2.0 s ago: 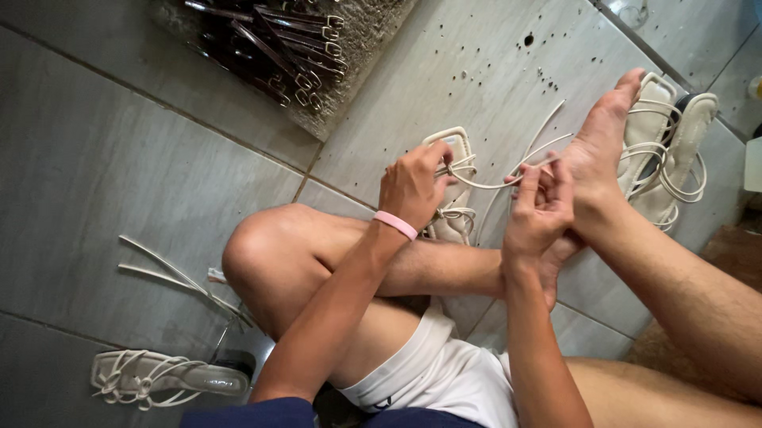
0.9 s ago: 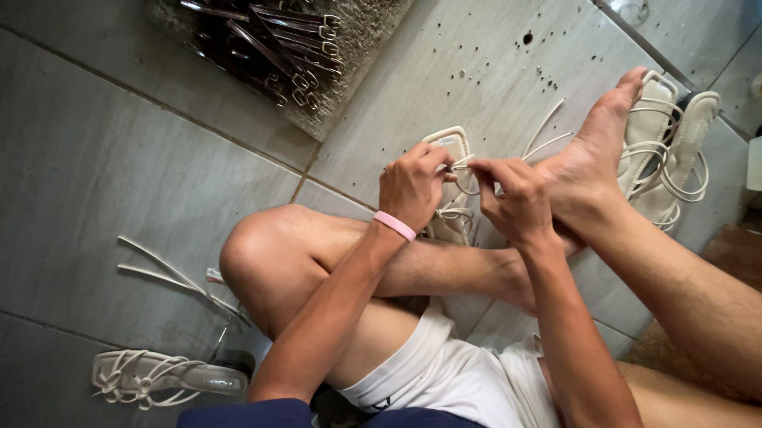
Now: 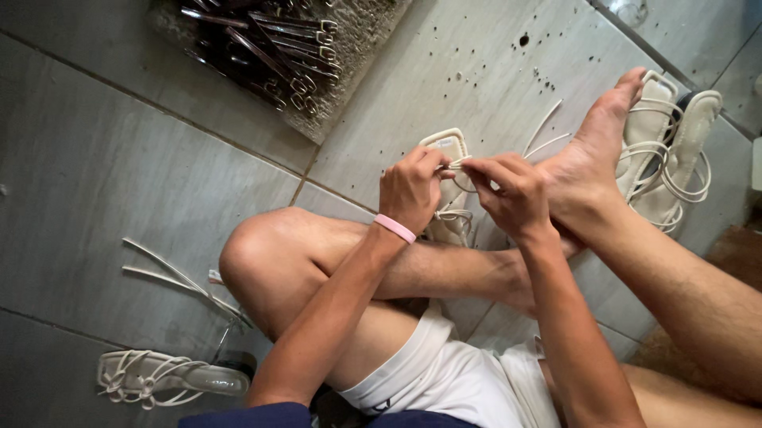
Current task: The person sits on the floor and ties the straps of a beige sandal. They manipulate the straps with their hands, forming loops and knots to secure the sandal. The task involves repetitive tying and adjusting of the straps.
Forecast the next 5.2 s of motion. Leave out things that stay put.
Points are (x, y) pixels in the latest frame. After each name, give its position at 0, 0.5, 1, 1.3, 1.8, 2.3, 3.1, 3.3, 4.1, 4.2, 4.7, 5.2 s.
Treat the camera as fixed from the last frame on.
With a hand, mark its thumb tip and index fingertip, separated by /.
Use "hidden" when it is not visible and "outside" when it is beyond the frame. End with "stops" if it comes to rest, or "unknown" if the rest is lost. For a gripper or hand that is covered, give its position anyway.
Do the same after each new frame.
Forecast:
beige square-toe sandal with tied straps: (450, 199) (449, 198) (449, 202) (449, 202) (448, 199) (448, 201) (445, 198) (448, 198) (468, 178) (468, 176) (481, 189) (493, 219)
left hand: (443, 168)/(445, 163) (447, 169)/(446, 164) (447, 172)/(447, 151) (448, 173)/(441, 133) (447, 174)/(445, 137) (444, 166)/(443, 135) (447, 170)/(445, 154) (449, 171)/(445, 145) (440, 160)/(426, 141) (441, 159)/(425, 143) (444, 178)/(427, 159) (456, 233)/(464, 194)
right hand: (471, 174)/(466, 162) (475, 174)/(468, 163) (468, 171)/(463, 163) (471, 175)/(461, 165) (474, 172)/(474, 162) (462, 169)/(454, 158) (471, 167)/(459, 156) (466, 167)/(458, 152) (435, 184)/(446, 171) (437, 184)/(446, 180) (457, 228)/(463, 225) (495, 261)/(496, 256)

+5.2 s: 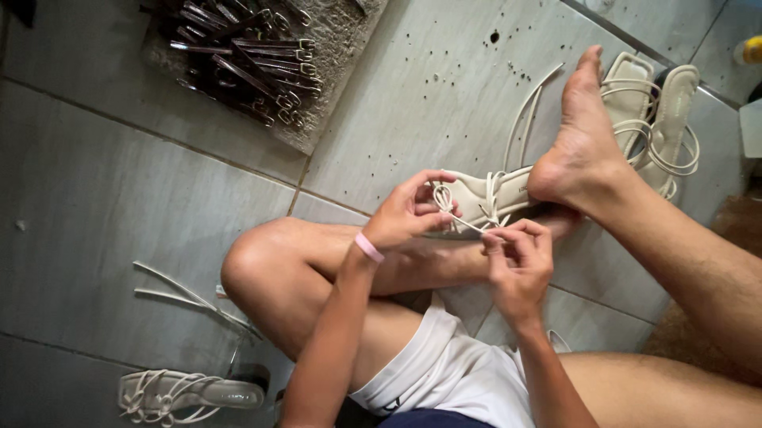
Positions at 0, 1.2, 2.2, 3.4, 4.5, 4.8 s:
beige square-toe sandal with tied straps: (482, 199) (465, 253) (459, 256) (460, 172) stops
left hand: (449, 215)/(453, 178) (462, 313)/(445, 291) (455, 311)/(445, 292) (429, 171)/(449, 150) (437, 138)/(437, 136) (435, 131)/(434, 132)
right hand: (487, 238)/(489, 234) (503, 311)/(499, 301) (484, 314)/(471, 301) (482, 187)/(486, 145) (455, 139)/(456, 129) (453, 142)/(456, 138)

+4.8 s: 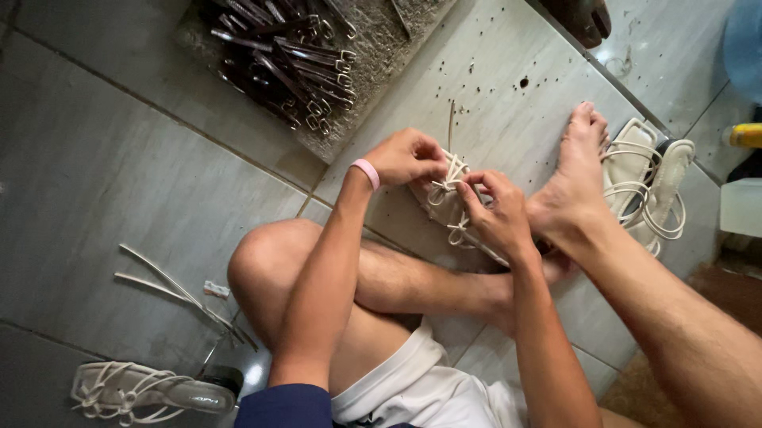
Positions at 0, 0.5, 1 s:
left hand: (445, 171)/(443, 172) (432, 181)/(438, 176) (452, 184)/(452, 169)
right hand: (462, 186)/(465, 182) (444, 196)/(446, 175) (469, 166)/(453, 154)

